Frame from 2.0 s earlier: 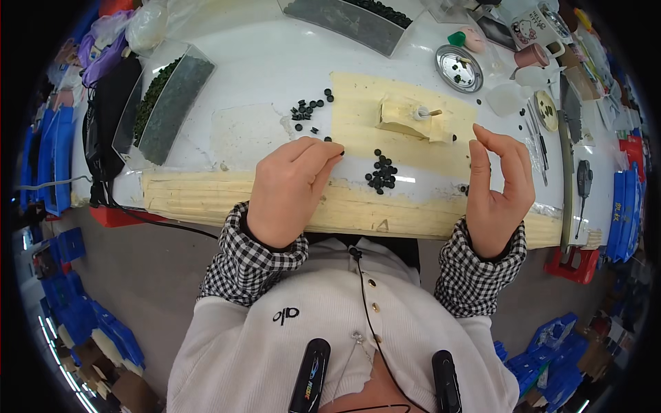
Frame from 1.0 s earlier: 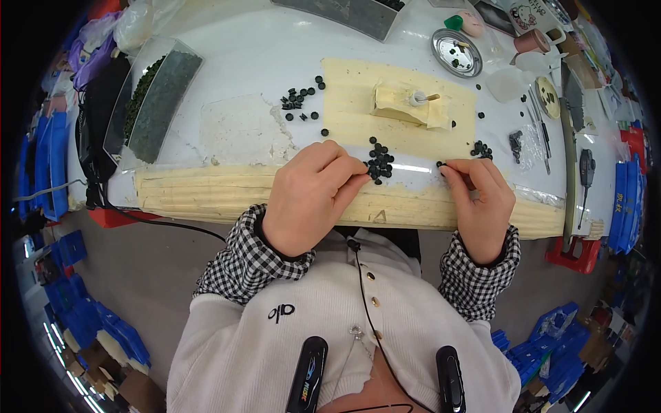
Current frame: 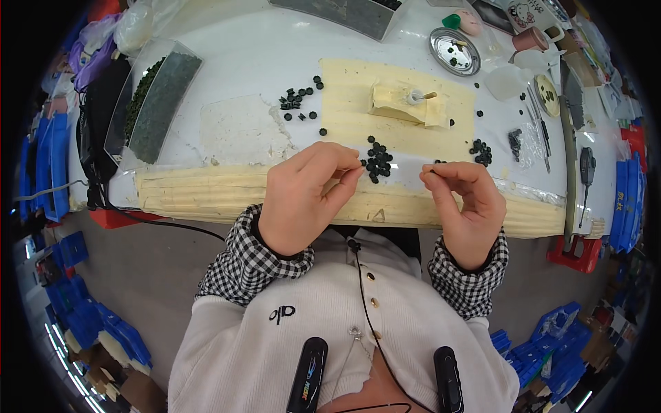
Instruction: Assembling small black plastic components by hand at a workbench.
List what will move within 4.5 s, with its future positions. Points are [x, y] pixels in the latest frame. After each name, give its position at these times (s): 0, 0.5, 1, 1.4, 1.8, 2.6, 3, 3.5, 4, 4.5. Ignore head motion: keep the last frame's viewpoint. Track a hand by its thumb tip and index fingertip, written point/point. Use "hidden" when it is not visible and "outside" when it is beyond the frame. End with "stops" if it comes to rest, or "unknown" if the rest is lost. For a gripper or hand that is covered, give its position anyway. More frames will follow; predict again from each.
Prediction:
small black plastic wheel part: [364, 163] [378, 163] [379, 158] [386, 160] [396, 164] [399, 160] [405, 155] stops
small black plastic disc: [429, 170] [408, 166] [416, 160] [415, 161] [414, 158] [406, 163] hidden hidden hidden hidden
left hand: [354, 172]/[352, 164] [364, 166]/[373, 157] [366, 162]/[380, 143] [374, 164]/[385, 145] [387, 173]/[391, 151] [387, 171]/[389, 155] [391, 162]/[394, 147] [393, 167]/[394, 147] stops
right hand: [433, 180]/[437, 169] [409, 178]/[407, 155] [419, 168]/[413, 154] [420, 170]/[416, 155] [417, 173]/[415, 153] [410, 174]/[412, 158] [411, 180]/[413, 157] stops

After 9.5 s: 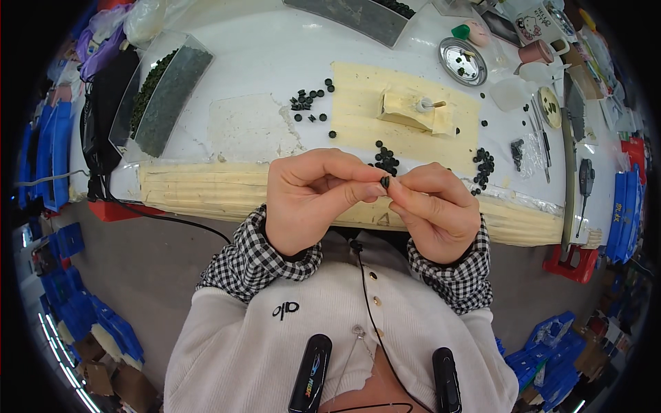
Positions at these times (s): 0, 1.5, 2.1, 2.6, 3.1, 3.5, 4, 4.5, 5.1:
small black plastic wheel part: [384, 182] [341, 165] [344, 168] [342, 169] [335, 156] [331, 157] [343, 162] [348, 166] [350, 166]
needle applicator with tan handle: [436, 104] [416, 149] [383, 157] [382, 157] [428, 102] [414, 101] stops
left hand: [369, 191]/[376, 175] [321, 163]/[341, 154] [322, 169]/[340, 160] [321, 170]/[338, 158] [317, 161]/[330, 148] [322, 170]/[324, 149] [330, 173]/[332, 155] [337, 176]/[338, 157] [335, 178]/[338, 163]
right hand: [395, 202]/[387, 181] [434, 148]/[438, 130] [400, 157]/[396, 144] [397, 158]/[394, 145] [439, 107]/[447, 103] [423, 122]/[430, 101] [362, 191]/[352, 161] [364, 191]/[355, 163] [365, 192]/[357, 164]

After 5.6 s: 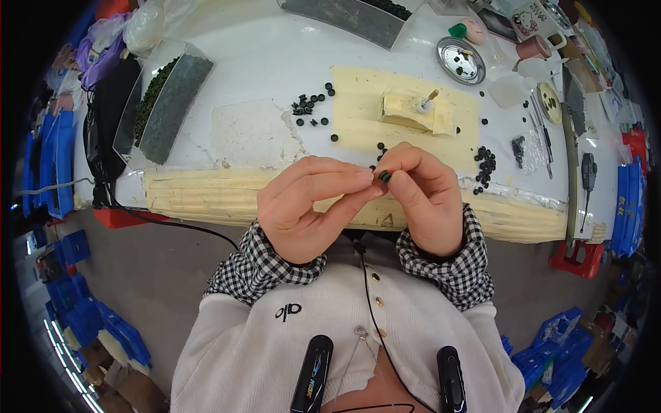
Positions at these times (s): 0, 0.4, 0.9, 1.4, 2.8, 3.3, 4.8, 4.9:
small black plastic wheel part: [384, 177] [394, 188] [378, 193] [374, 204] [351, 191] [350, 191] [348, 227] [347, 228]
left hand: [366, 191]/[365, 172] [373, 204]/[374, 187] [359, 205]/[357, 190] [358, 212]/[357, 200] [345, 193]/[340, 183] [345, 193]/[339, 182] [337, 230]/[348, 223] [332, 233]/[353, 225]
right hand: [391, 182]/[378, 175] [403, 181]/[378, 190] [386, 186]/[367, 192] [382, 198]/[362, 201] [388, 187]/[378, 171] [391, 188]/[380, 173] [408, 207]/[398, 191] [409, 207]/[397, 192]

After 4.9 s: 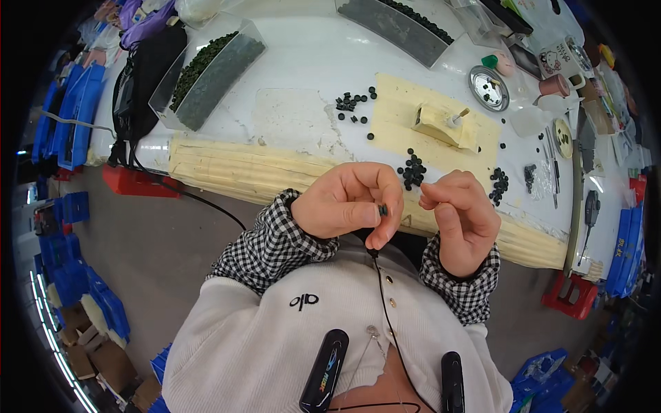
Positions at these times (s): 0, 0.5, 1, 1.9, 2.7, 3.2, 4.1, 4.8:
small black plastic wheel part: [383, 210] [382, 213] [379, 199] [365, 145] [411, 176] [410, 177] hidden [411, 176]
assembled black plastic double wheel: [479, 149] [479, 149] [479, 149] [492, 154] [439, 180] stops
left hand: [371, 211]/[387, 209] [368, 214]/[386, 213] [376, 200]/[381, 196] [359, 153]/[361, 140] [402, 175]/[415, 170] [401, 176]/[413, 170] unknown
right hand: [435, 205]/[427, 188] [433, 205]/[427, 190] [421, 212]/[413, 196] [486, 167]/[490, 154] [435, 196]/[434, 168] stops

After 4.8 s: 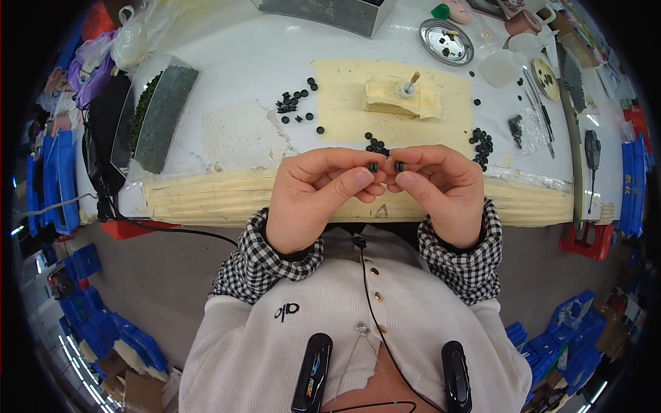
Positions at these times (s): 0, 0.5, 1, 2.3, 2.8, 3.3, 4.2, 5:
assembled black plastic double wheel: [399, 167] [397, 168] hidden [401, 170] [398, 171] [402, 171] [409, 171] [418, 158]

